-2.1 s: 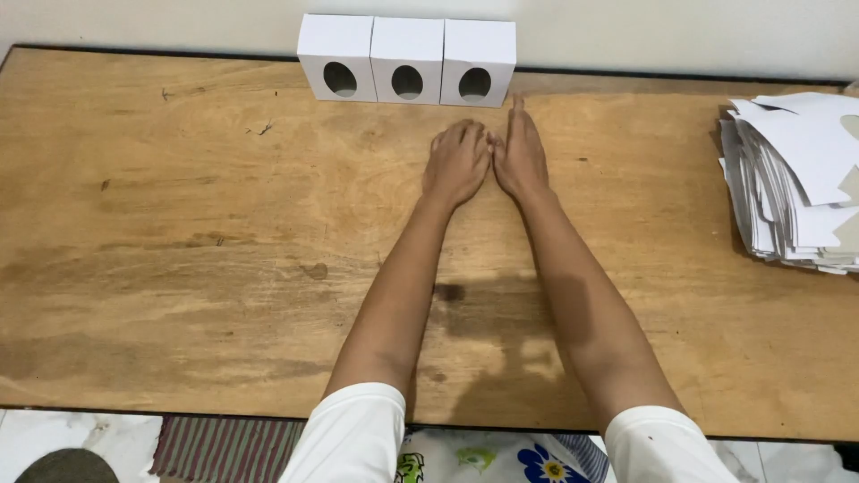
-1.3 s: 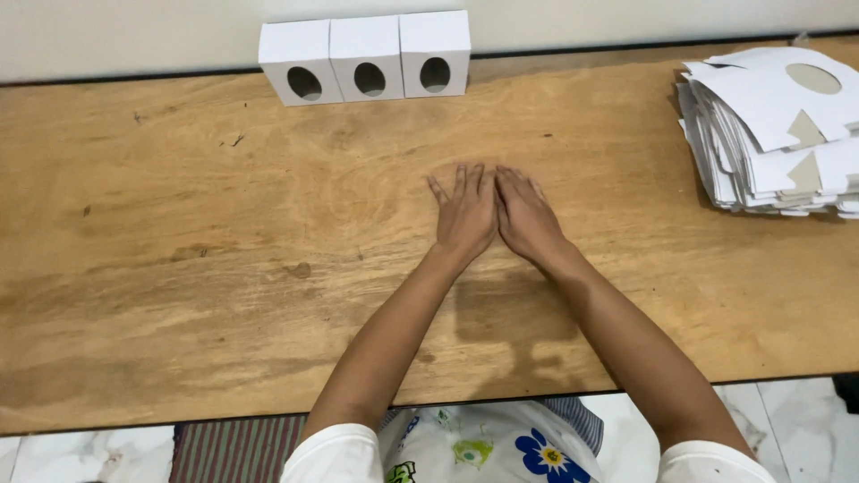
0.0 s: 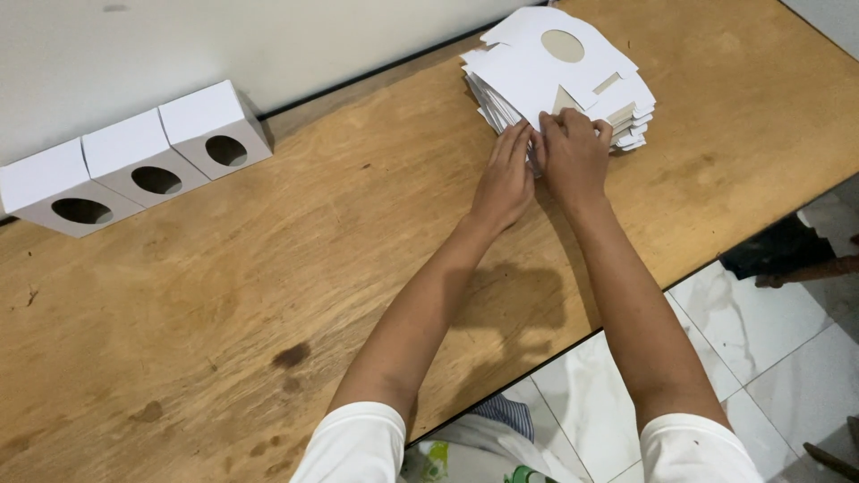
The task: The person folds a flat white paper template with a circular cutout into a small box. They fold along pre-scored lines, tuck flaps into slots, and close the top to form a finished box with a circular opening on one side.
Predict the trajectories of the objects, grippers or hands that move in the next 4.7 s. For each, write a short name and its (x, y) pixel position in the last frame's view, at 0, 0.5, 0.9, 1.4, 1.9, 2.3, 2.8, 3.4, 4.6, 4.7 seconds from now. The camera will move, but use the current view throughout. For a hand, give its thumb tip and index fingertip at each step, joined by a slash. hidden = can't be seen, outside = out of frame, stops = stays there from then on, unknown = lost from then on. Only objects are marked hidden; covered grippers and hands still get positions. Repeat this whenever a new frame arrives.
white paper box template with circular cutout: (550, 74) (486, 88) (392, 217) (280, 225) (255, 210) (255, 194) (257, 202) (265, 189) (285, 248) (288, 250)
left hand: (527, 168)/(530, 130) (477, 103)/(447, 93) (345, 197)/(368, 178) (85, 224)/(196, 203) (225, 276)/(207, 208) (182, 237)/(114, 181) (184, 245)/(50, 208) (98, 254)/(58, 187) (173, 243)/(178, 261) (170, 247)/(176, 263)
right hand: (538, 132)/(542, 118) (496, 147)/(494, 138) (400, 225)/(365, 172) (274, 258)/(247, 157) (236, 237)/(251, 132) (223, 229)/(228, 103) (220, 240)/(240, 103) (240, 226)/(244, 111) (230, 242)/(233, 233) (234, 240)/(249, 240)

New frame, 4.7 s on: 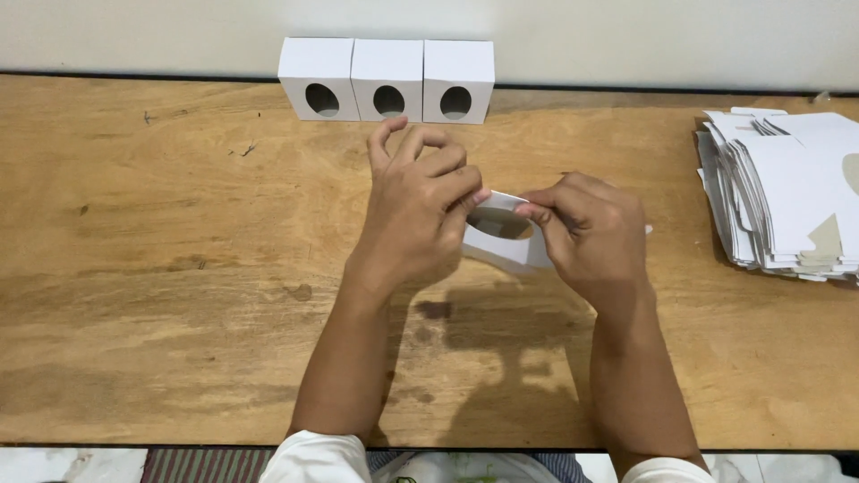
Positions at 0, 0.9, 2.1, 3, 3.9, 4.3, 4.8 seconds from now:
white paper box template with circular cutout: (507, 228) (497, 252) (496, 229) (482, 240) (522, 125) (492, 249) (492, 222)
left hand: (482, 184)/(473, 199) (481, 198)/(459, 215) (471, 197)/(455, 192) (451, 190)/(444, 194) (467, 150)/(452, 119) (507, 238)/(469, 238) (495, 186)/(495, 180)
right hand: (517, 203)/(525, 208) (532, 206)/(536, 224) (564, 194)/(556, 207) (536, 195)/(547, 204) (594, 156)/(656, 101) (506, 212)/(513, 207) (521, 189)/(528, 193)

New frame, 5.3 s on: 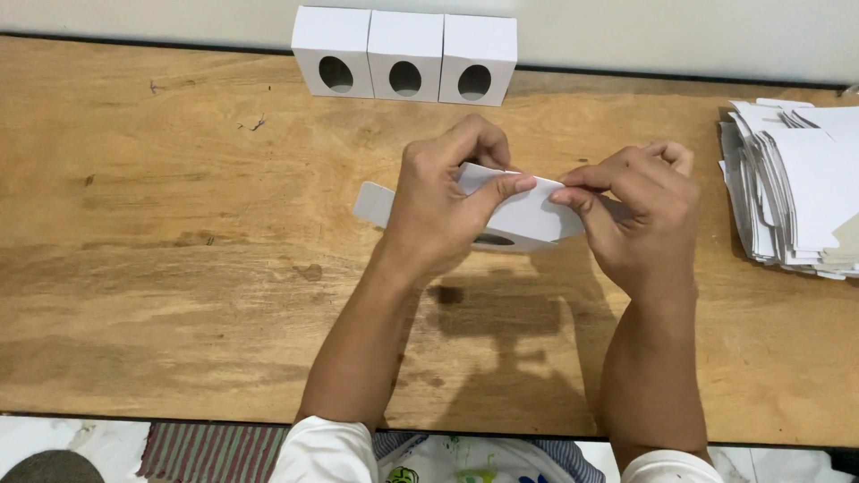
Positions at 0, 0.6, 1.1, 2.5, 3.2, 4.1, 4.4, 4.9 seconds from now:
white paper box template with circular cutout: (515, 211) (510, 225) (523, 196) (541, 129) (586, 86) (557, 84) (525, 93) (503, 110)
left hand: (537, 179)/(505, 170) (514, 175)/(514, 167) (540, 166)/(522, 141) (536, 247)/(534, 157) (559, 167)/(546, 91) (545, 155)/(529, 109) (507, 143)/(508, 143) (507, 137)/(532, 136)
right hand: (554, 180)/(566, 190) (554, 184)/(559, 196) (563, 171)/(573, 180) (634, 128)/(616, 106) (592, 186)/(657, 117) (605, 181)/(608, 157) (578, 187)/(579, 184) (489, 222)/(513, 212)

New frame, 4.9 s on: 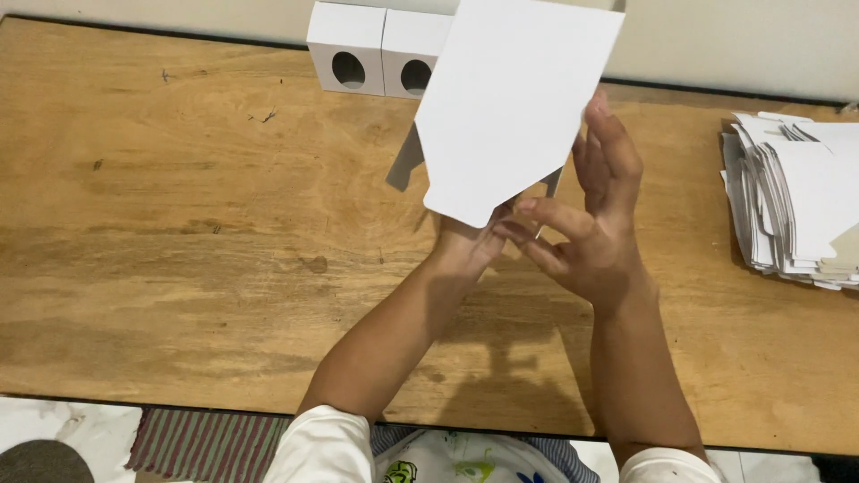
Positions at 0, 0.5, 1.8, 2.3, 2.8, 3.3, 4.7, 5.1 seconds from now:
white paper box template with circular cutout: (517, 107) (547, 88) (564, 106) (558, 119) (534, 163) (537, 153) (598, 153) (624, 118)
left hand: (519, 135)/(543, 135) (494, 130)/(532, 132) (505, 147)/(528, 158) (507, 153)/(522, 151) (544, 167)/(530, 140) (519, 143)/(515, 132) (532, 149)/(545, 137) (587, 216)/(579, 127)
right hand: (499, 217)/(524, 206) (550, 206)/(560, 194) (593, 148)/(582, 144) (583, 159)/(585, 147) (599, 152)/(582, 149) (590, 189)/(591, 137) (616, 194)/(615, 101) (633, 171)/(675, 122)

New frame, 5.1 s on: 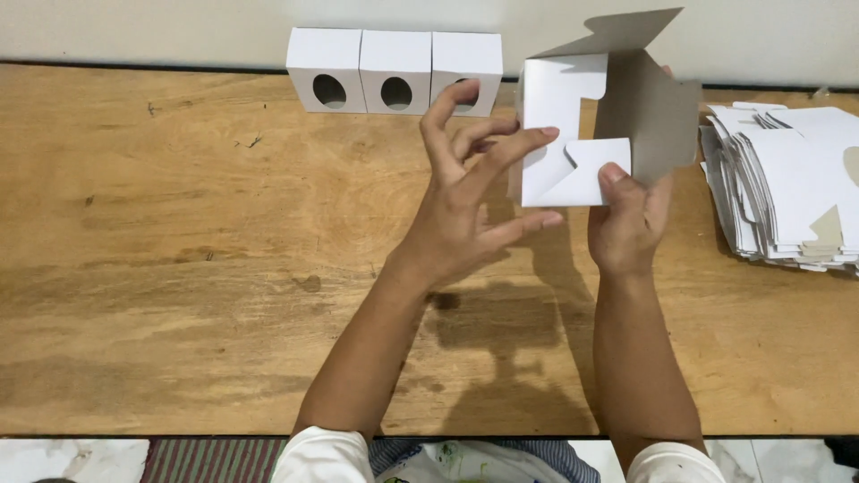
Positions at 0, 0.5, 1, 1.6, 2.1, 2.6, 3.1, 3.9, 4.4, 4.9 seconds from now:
white paper box template with circular cutout: (593, 123) (559, 121) (568, 113) (553, 111) (549, 110) (544, 106) (529, 117) (527, 116) (545, 110) (534, 113)
left hand: (563, 221)/(547, 137) (534, 177)/(534, 146) (549, 190)/(551, 180) (528, 196)/(539, 184) (530, 193)/(530, 197) (524, 197)/(530, 184) (544, 210)/(553, 195) (548, 209)/(543, 179) (538, 205)/(456, 96) (536, 210)/(471, 117)
right hand: (609, 172)/(646, 122) (579, 182)/(587, 143) (573, 171)/(566, 179) (575, 164)/(568, 177) (589, 157)/(563, 179) (582, 163)/(573, 170) (550, 181)/(546, 150) (559, 177)/(539, 159) (552, 182)/(565, 150) (552, 190)/(590, 146)

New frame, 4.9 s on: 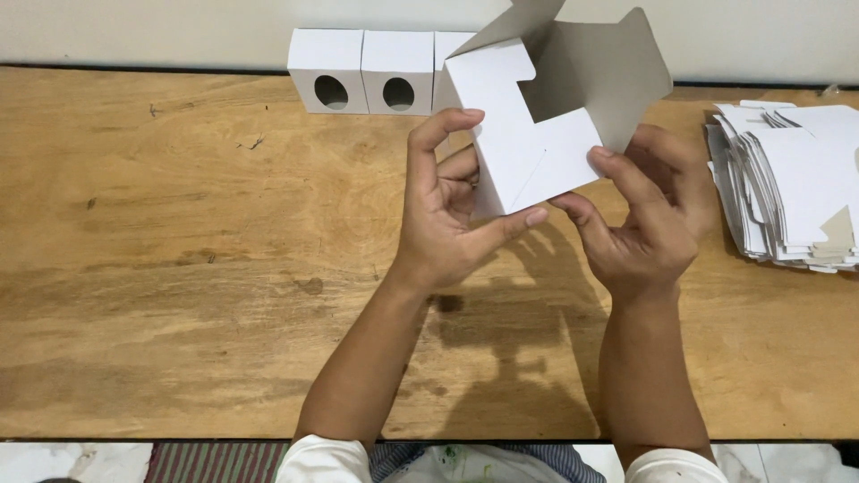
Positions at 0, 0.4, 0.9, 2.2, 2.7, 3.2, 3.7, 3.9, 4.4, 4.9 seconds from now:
white paper box template with circular cutout: (540, 118) (544, 119) (546, 124) (517, 145) (520, 151) (509, 170) (539, 126) (566, 130) (584, 150) (574, 128)
left hand: (542, 216)/(475, 123) (544, 225)/(486, 130) (484, 183)/(444, 123) (501, 223)/(459, 118) (488, 242)/(427, 95) (478, 231)/(457, 116) (552, 192)/(474, 124) (568, 237)/(499, 142) (533, 197)/(536, 109) (520, 178)/(508, 107)
right hand: (558, 196)/(597, 151) (566, 199)/(609, 151) (586, 188)/(624, 135) (560, 199)/(583, 146) (572, 204)/(596, 152) (578, 211)/(589, 152) (579, 185)/(611, 105) (595, 177)/(623, 97) (598, 182)/(685, 95) (597, 223)/(684, 80)

